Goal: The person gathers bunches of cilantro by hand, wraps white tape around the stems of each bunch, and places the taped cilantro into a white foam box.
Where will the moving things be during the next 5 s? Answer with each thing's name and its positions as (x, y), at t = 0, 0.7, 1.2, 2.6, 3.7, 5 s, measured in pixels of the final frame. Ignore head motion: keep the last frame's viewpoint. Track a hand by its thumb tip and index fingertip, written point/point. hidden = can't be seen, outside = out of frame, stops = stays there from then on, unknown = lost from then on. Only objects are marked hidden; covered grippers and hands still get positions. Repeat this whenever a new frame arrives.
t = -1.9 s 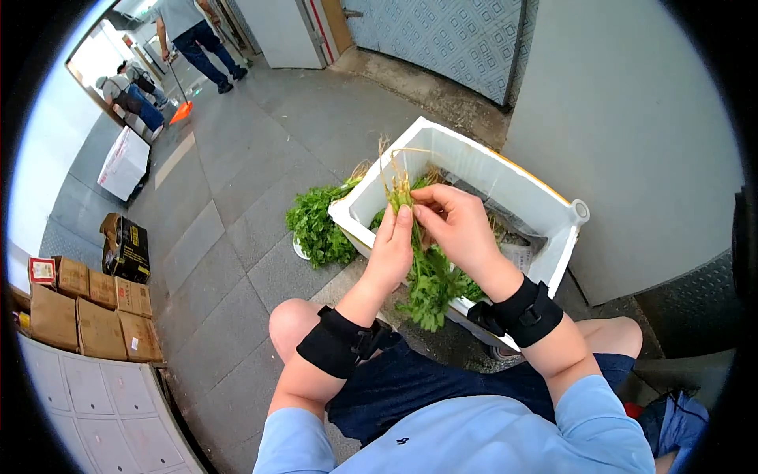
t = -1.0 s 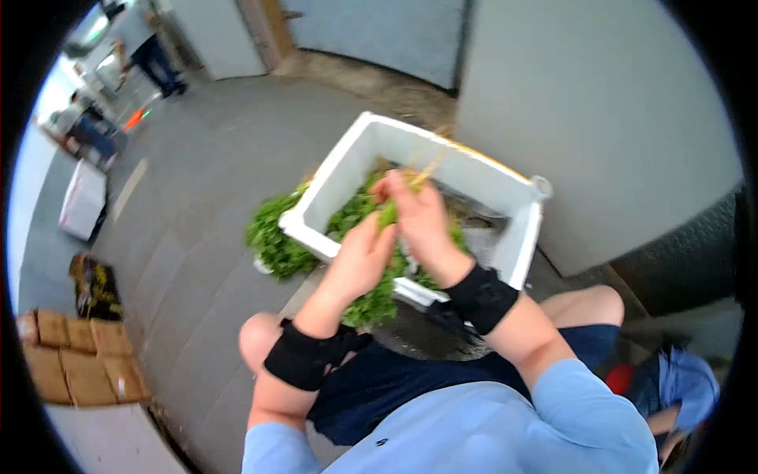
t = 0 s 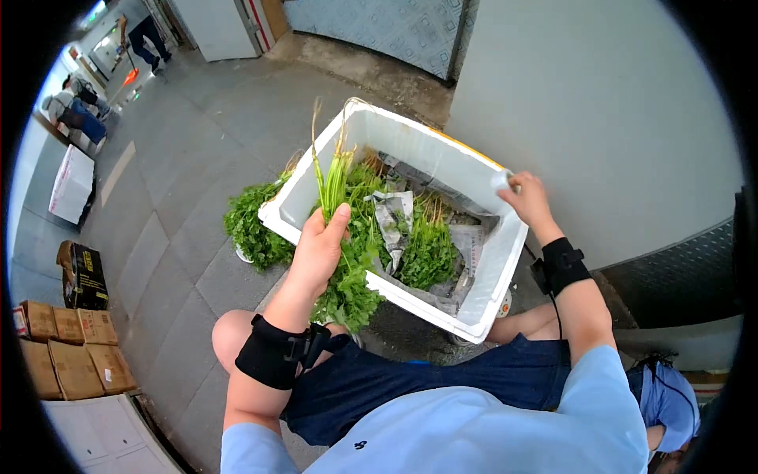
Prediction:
cilantro bunch: (334, 228) (374, 243) (386, 250) (386, 257) (379, 257) (362, 257)
white tape roll: (503, 182) (448, 214) (437, 212) (447, 193) (385, 247) (389, 253)
left hand: (347, 206)/(349, 220) (403, 232)/(392, 225) (414, 243)/(407, 240) (395, 244)/(399, 249) (379, 250)/(400, 242) (355, 235)/(378, 237)
right hand: (507, 193)/(510, 181) (459, 215)/(444, 217) (455, 211)/(442, 216) (467, 199)/(461, 175) (402, 256)/(406, 237) (406, 257)/(361, 255)

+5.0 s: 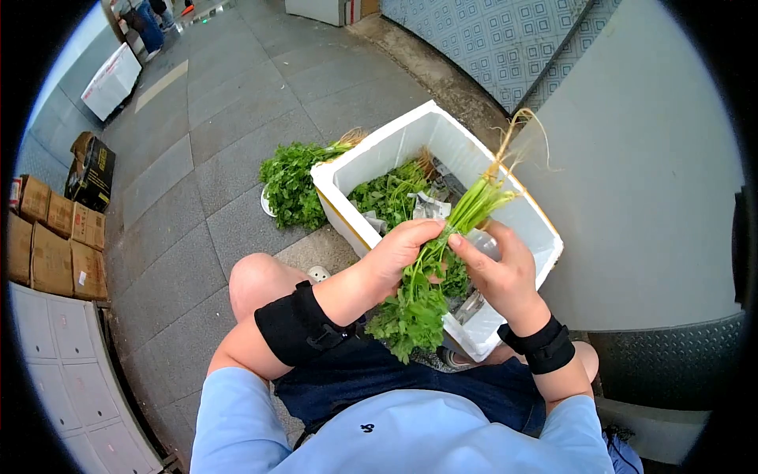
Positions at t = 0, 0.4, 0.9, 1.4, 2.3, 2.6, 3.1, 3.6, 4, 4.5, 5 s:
cilantro bunch: (441, 243) (444, 238) (443, 242) (460, 250) (448, 239) (447, 237) (457, 244) (453, 246) (456, 245) (459, 255) (454, 248)
white tape roll: (481, 245) (478, 245) (488, 244) (490, 251) (480, 246) (479, 243) (488, 242) (496, 241) (491, 240) (499, 248) (492, 237)
left hand: (441, 220)/(458, 230) (443, 211)/(441, 209) (457, 245)/(463, 229) (459, 247)/(468, 226) (461, 233)/(467, 216) (449, 223)/(448, 217) (461, 237)/(466, 233) (449, 219)/(464, 213) (466, 238)/(471, 221) (458, 231)/(471, 223) (446, 219)/(447, 216)
right hand: (474, 256)/(451, 239) (473, 259)/(451, 234) (477, 251)/(462, 233) (478, 255)/(455, 231) (475, 249)/(462, 205) (472, 245)/(464, 204) (480, 249)/(459, 217) (482, 252)/(478, 240) (475, 254)/(463, 241) (487, 260)/(487, 250) (479, 251)/(482, 241)

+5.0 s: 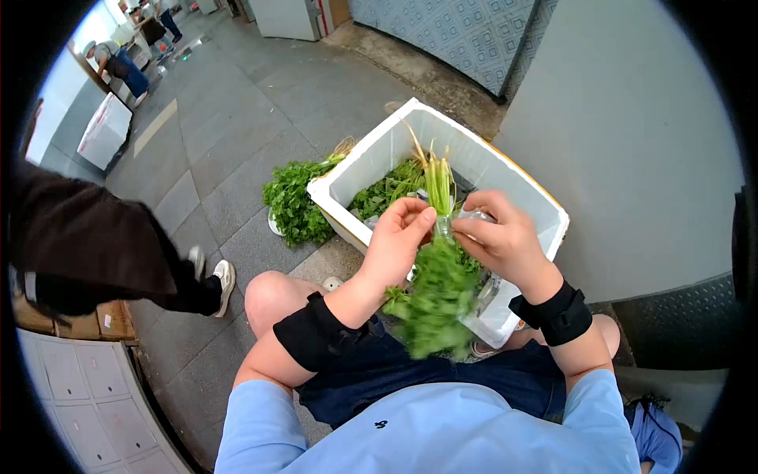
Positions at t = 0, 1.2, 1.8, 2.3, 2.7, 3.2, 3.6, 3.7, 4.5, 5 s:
cilantro bunch: (442, 239) (433, 244) (434, 248) (442, 266) (407, 251) (195, 224) (280, 182) (288, 179) (302, 172) (302, 172)
white tape roll: (475, 223) (472, 243) (484, 241) (488, 249) (510, 240) hidden hidden hidden (508, 234) (522, 236)
left hand: (431, 213)/(433, 209) (437, 225)/(448, 222) (443, 221)/(453, 228) (455, 235)/(460, 253) (439, 241)/(439, 260) (203, 211)/(205, 213) (281, 169)/(272, 174) (289, 168)/(281, 169) (316, 208)/(304, 193) (441, 232)/(444, 204)
right hand: (465, 238)/(465, 228) (460, 255)/(464, 241) (471, 238)/(481, 223) (472, 246)/(484, 241) (509, 237)/(517, 236) (447, 320)/(466, 296) (465, 317)/(476, 302) (467, 316)/(478, 301) (516, 247)/(504, 231) (527, 254)/(523, 226)

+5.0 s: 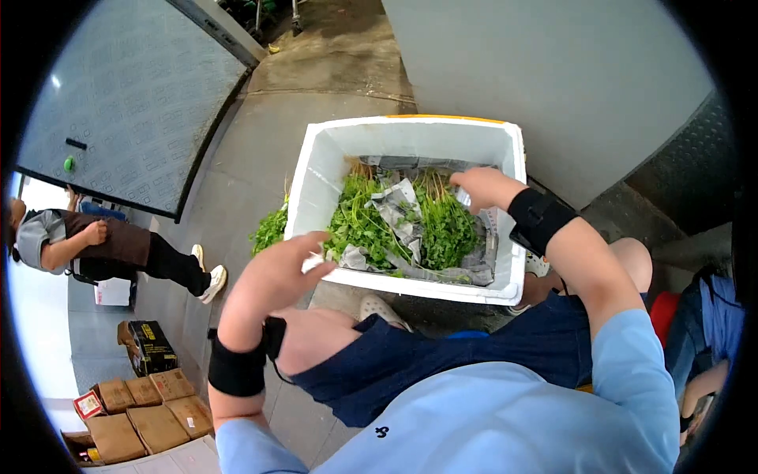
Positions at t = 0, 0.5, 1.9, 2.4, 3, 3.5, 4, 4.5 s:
white tape roll: (463, 194) (523, 150) (514, 125) stops
cilantro bunch: hidden hidden (443, 221) (413, 204) (366, 213) (341, 216) (311, 214) (319, 208)
left hand: (327, 267)/(325, 237) (380, 249)/(380, 227) (386, 253)/(383, 238) (365, 228)/(362, 223) (334, 193)/(335, 186) (322, 188)/(327, 182) (290, 190)/(298, 186) (308, 185)/(316, 180)
right hand: (478, 209)/(459, 183) (522, 169)/(523, 151) (435, 204)/(436, 199) (402, 175)/(402, 180) (350, 192)/(347, 184) (338, 199)/(340, 191) (427, 174)/(429, 176) (428, 214)/(432, 205)

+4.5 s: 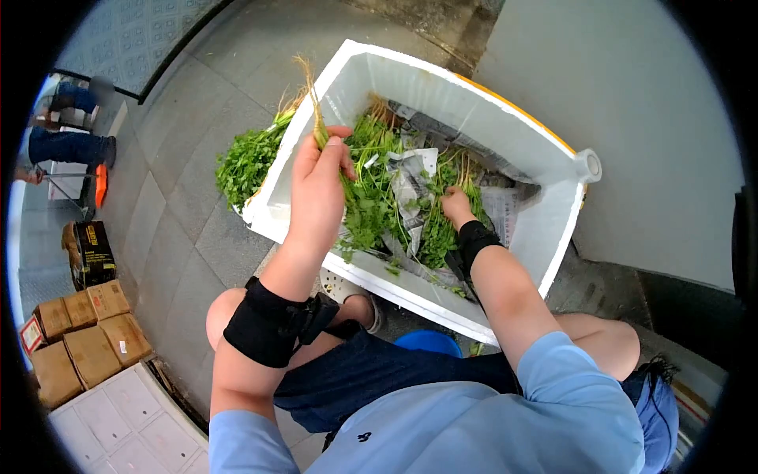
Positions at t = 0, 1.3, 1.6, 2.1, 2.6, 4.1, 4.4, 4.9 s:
cilantro bunch: (343, 184) (375, 218) (368, 211) (367, 194) (327, 191) (361, 193) (368, 204) (365, 222)
left hand: (338, 142)/(352, 135) (365, 168)/(385, 153) (361, 156)/(382, 155) (335, 150)/(347, 149) (302, 144)/(302, 138) (363, 156)/(366, 174) (366, 159)/(370, 174) (369, 171)/(374, 173)
right hand: (443, 198)/(449, 189) (376, 180)/(380, 165) (388, 162)/(386, 144) (476, 124)/(476, 116) (588, 122)/(581, 102) (448, 185)/(455, 182) (455, 156)/(457, 145) (433, 195)/(428, 173)

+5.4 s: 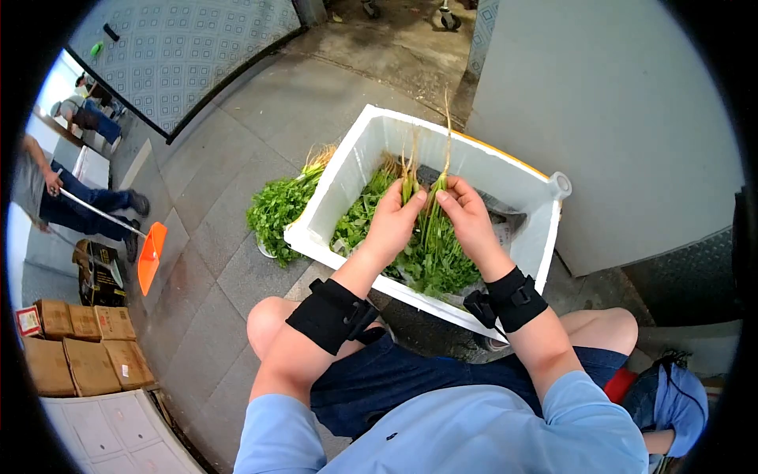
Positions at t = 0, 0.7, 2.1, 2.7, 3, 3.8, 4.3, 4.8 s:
cilantro bunch: (417, 223) (418, 213) (407, 223) (414, 226) (423, 232) (442, 235) (441, 229) (435, 242)
left hand: (421, 193)/(421, 192) (404, 178)/(418, 179) (394, 189)/(409, 173) (420, 188)/(424, 185) (437, 217)/(441, 206) (453, 221)/(462, 227) (445, 225)/(437, 201) (446, 212)/(455, 228)
right hand: (441, 193)/(434, 186) (424, 183)/(415, 172) (409, 202)/(410, 188) (425, 190)/(427, 176) (418, 198)/(431, 197) (452, 162)/(444, 195) (432, 186)/(436, 189) (440, 205)/(435, 195)

